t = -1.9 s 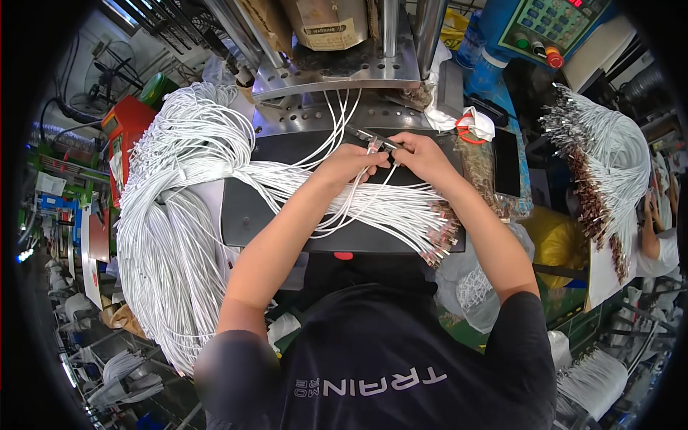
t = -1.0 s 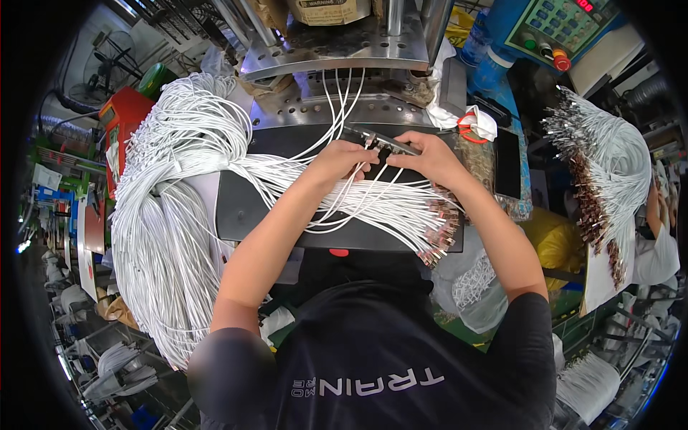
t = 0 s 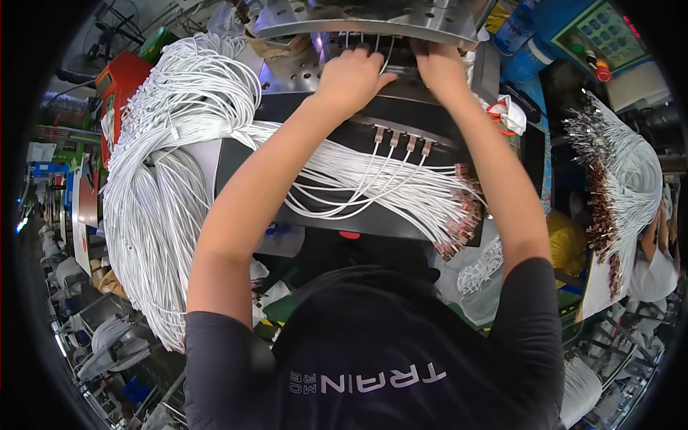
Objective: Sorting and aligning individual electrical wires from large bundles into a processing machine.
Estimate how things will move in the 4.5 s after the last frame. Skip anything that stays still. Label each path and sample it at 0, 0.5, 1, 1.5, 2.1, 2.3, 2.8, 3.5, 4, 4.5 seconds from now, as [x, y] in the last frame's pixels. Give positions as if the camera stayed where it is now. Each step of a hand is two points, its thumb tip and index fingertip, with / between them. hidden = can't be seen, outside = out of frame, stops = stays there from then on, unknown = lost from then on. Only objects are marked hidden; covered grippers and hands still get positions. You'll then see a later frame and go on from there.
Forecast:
metal connector jig bar: [402, 131] [402, 131] [402, 131] [372, 77] hidden hidden hidden hidden hidden hidden
metal connector jig bar: hidden hidden [395, 83] [409, 96] stops
white plastic molding runner: hidden hidden [397, 96] [403, 110] stops
set of four white cables: [368, 47] [383, 64] hidden hidden hidden hidden hidden hidden hidden hidden
set of four white cables: [387, 169] [387, 169] [387, 169] [376, 120] [377, 50] [374, 78] [366, 85] [375, 70] [367, 81] [367, 81]
left hand: [396, 69]/[380, 66] [372, 91]/[361, 89] [328, 146]/[332, 132] [391, 164]/[383, 161] [392, 67]/[377, 67] [394, 55]/[380, 57] [363, 48]/[362, 25] [353, 63]/[348, 48] [275, 224]/[286, 230] [289, 227]/[296, 229]
right hand: [420, 38]/[426, 29] [408, 17]/[432, 14] [423, 88]/[432, 69] [422, 92]/[423, 84] [410, 21]/[410, 21] [415, 16]/[421, 16] [378, 56]/[384, 29] [420, 65]/[426, 47] [438, 266]/[436, 261] [453, 268]/[455, 257]

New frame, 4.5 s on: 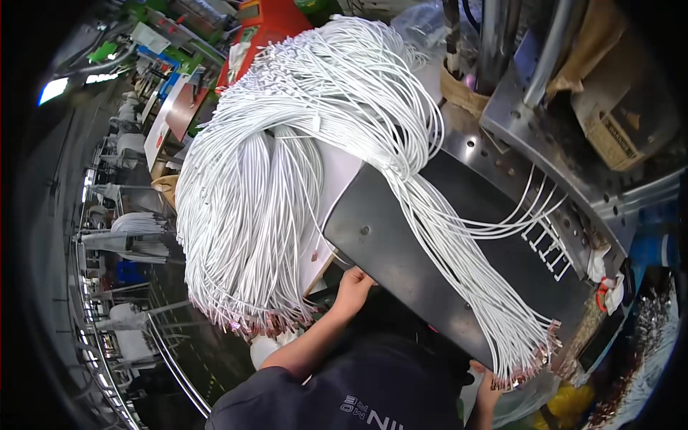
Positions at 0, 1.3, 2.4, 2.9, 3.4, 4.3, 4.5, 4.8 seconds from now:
large tied bundle of white cables: [435, 224] [445, 232] [461, 240] [481, 271] [486, 288] [468, 273] stops
set of four white cables: hidden hidden hidden hidden hidden [415, 261] [509, 251] [508, 253]
left hand: [374, 271]/[379, 274] [434, 240]/[462, 212] [466, 217]/[452, 187] [478, 237]/[469, 227] [520, 251]/[509, 236] [523, 311]/[520, 313] [544, 248]/[543, 250] [538, 235]/[537, 239]
right hand: [482, 371]/[490, 362] [575, 385]/[571, 376] [567, 385]/[572, 379] [557, 295]/[571, 279] [542, 275]/[550, 261] [546, 285]/[540, 264] [537, 293]/[539, 277] [557, 252]/[566, 236]

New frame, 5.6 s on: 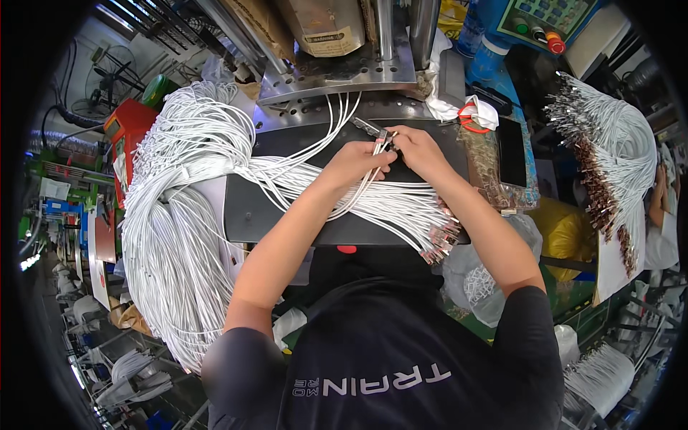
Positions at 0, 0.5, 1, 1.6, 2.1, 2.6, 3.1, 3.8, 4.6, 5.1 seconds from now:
metal connector jig bar: [378, 131] [388, 131] [391, 127] [389, 132] [390, 132] [385, 138] [386, 137] [378, 147] [378, 147] [351, 125]
white plastic molding runner: hidden hidden hidden hidden hidden hidden hidden hidden [358, 118] [374, 123]
set of four white cables: [341, 112] [341, 112] [341, 112] [341, 112] [341, 112] [341, 112] [341, 112] [327, 101] hidden hidden
set of four white cables: [372, 169] [370, 174] [369, 168] [370, 173] [366, 172] [370, 175] [373, 177] [377, 185] [377, 185] [356, 155]
left hand: [391, 154]/[390, 160] [382, 154]/[382, 158] [379, 153]/[377, 161] [375, 155]/[370, 163] [350, 131]/[356, 147] [365, 157]/[353, 170] [366, 158]/[353, 169] [326, 85]/[329, 90] [244, 157]/[239, 165] [365, 188]/[357, 184]
right hand: [398, 136]/[390, 133] [400, 144]/[392, 136] [395, 145]/[396, 136] [395, 152]/[397, 140] [394, 151]/[397, 140] [395, 160]/[395, 145] [396, 156]/[397, 145] [384, 64]/[390, 54] [385, 99]/[389, 83] [388, 124]/[387, 114]

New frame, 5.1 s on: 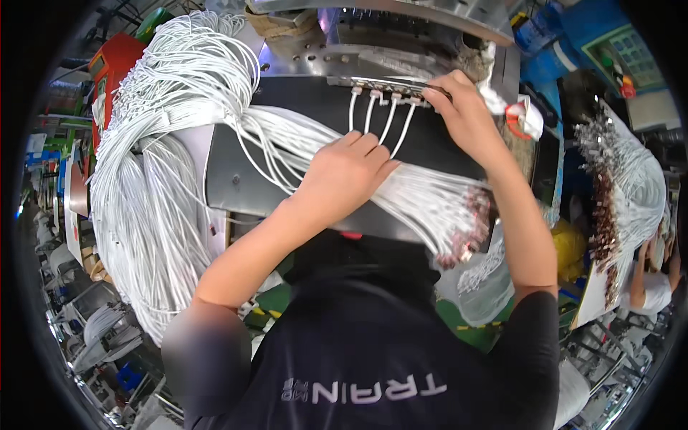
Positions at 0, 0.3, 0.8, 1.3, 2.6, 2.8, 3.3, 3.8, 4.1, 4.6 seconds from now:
white plastic molding runner: [396, 91] [396, 91] [396, 91] [396, 91] [396, 91] [396, 91] [396, 91] [472, 145] hidden hidden
large tied bundle of white cables: [303, 140] [303, 140] [303, 140] [303, 140] [303, 140] [303, 140] [303, 140] [307, 140] [328, 146] [372, 166]
set of four white cables: [380, 123] [387, 43] [388, 61] [378, 64] stops
left hand: [389, 168]/[379, 161] [401, 87]/[381, 89] [390, 43]/[384, 37] [381, 32]/[378, 9] [280, 219]/[289, 221] [281, 221]/[291, 223] [343, 249]/[341, 248] [381, 207]/[401, 147] [287, 127]/[291, 101] [387, 144]/[389, 120]
right hand: [428, 98]/[428, 85] [422, 5]/[429, 9] [407, 29]/[416, 23] [381, 31]/[390, 12] [462, 275]/[463, 270] [461, 267]/[464, 271] [387, 283]/[373, 274] [519, 153]/[508, 145] [508, 262]/[506, 259] [451, 155]/[467, 111]

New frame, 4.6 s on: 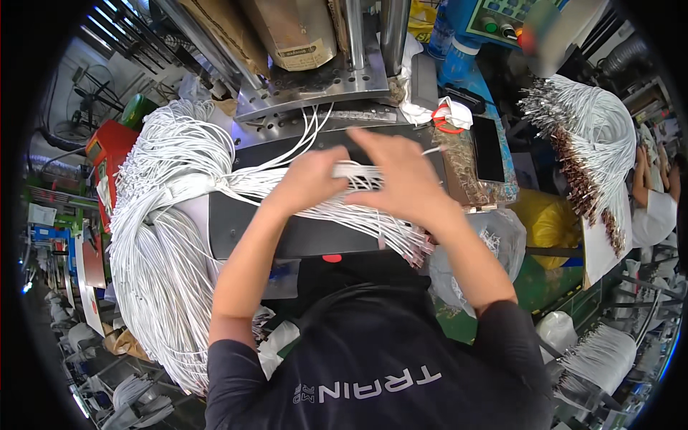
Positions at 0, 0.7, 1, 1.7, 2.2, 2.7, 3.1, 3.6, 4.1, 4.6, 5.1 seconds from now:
metal connector jig bar: [360, 115] [360, 115] [360, 115] [360, 115] [360, 115] [350, 122] [356, 133] [359, 128] [365, 131] [366, 134] [361, 155]
large tied bundle of white cables: [328, 197] [289, 181] [301, 191] [260, 189] stops
set of four white cables: hidden [321, 134] [345, 155] [343, 219] [329, 159] [333, 170] [345, 175] [343, 175] [349, 174] [345, 175] [356, 193]
left hand: [339, 177]/[336, 158] [282, 153]/[280, 149] [310, 166]/[308, 165] [353, 188]/[355, 205] [339, 138]/[353, 142] [340, 141]/[349, 145] [369, 158]/[367, 167] [357, 151]/[359, 161] [353, 147]/[356, 156] [342, 143]/[344, 155] [333, 152]/[328, 161]
right hand: [383, 168]/[378, 130] [373, 157]/[377, 142] [377, 154]/[374, 141] [375, 161]/[372, 150] [375, 161]/[375, 154] [374, 134]/[370, 121] [376, 132]/[365, 136] [378, 143]/[370, 138] [370, 151]/[372, 146] [371, 153]/[373, 147] [375, 142]/[380, 135]

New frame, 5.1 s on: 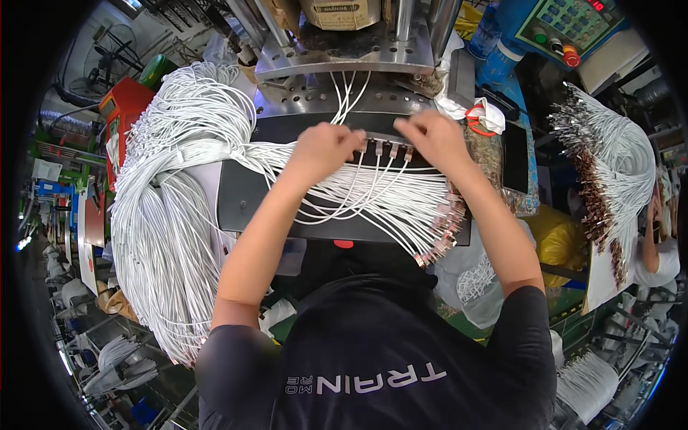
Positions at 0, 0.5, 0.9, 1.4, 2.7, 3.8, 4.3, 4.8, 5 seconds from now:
white plastic molding runner: hidden hidden [340, 64] [380, 113] stops
set of four white cables: [348, 95] [339, 79] [130, 98] hidden hidden hidden hidden hidden hidden
set of four white cables: [376, 180] [372, 179] [372, 179] [380, 167] [351, 92] [360, 77] [343, 74] [335, 69] [351, 90]
left hand: [358, 135]/[351, 143] [349, 98]/[348, 105] [139, 116]/[149, 123] [380, 199]/[380, 182] [333, 71]/[336, 49] [363, 65]/[362, 48] [370, 52]/[367, 46] [372, 48]/[369, 42] [345, 66]/[339, 49]
right hand: [402, 131]/[408, 124] [368, 36]/[376, 34] [370, 42]/[373, 40] [412, 145]/[410, 131] [358, 65]/[361, 48] [376, 52]/[373, 43] [389, 27]/[388, 23] [382, 28]/[386, 24] [355, 70]/[359, 52]

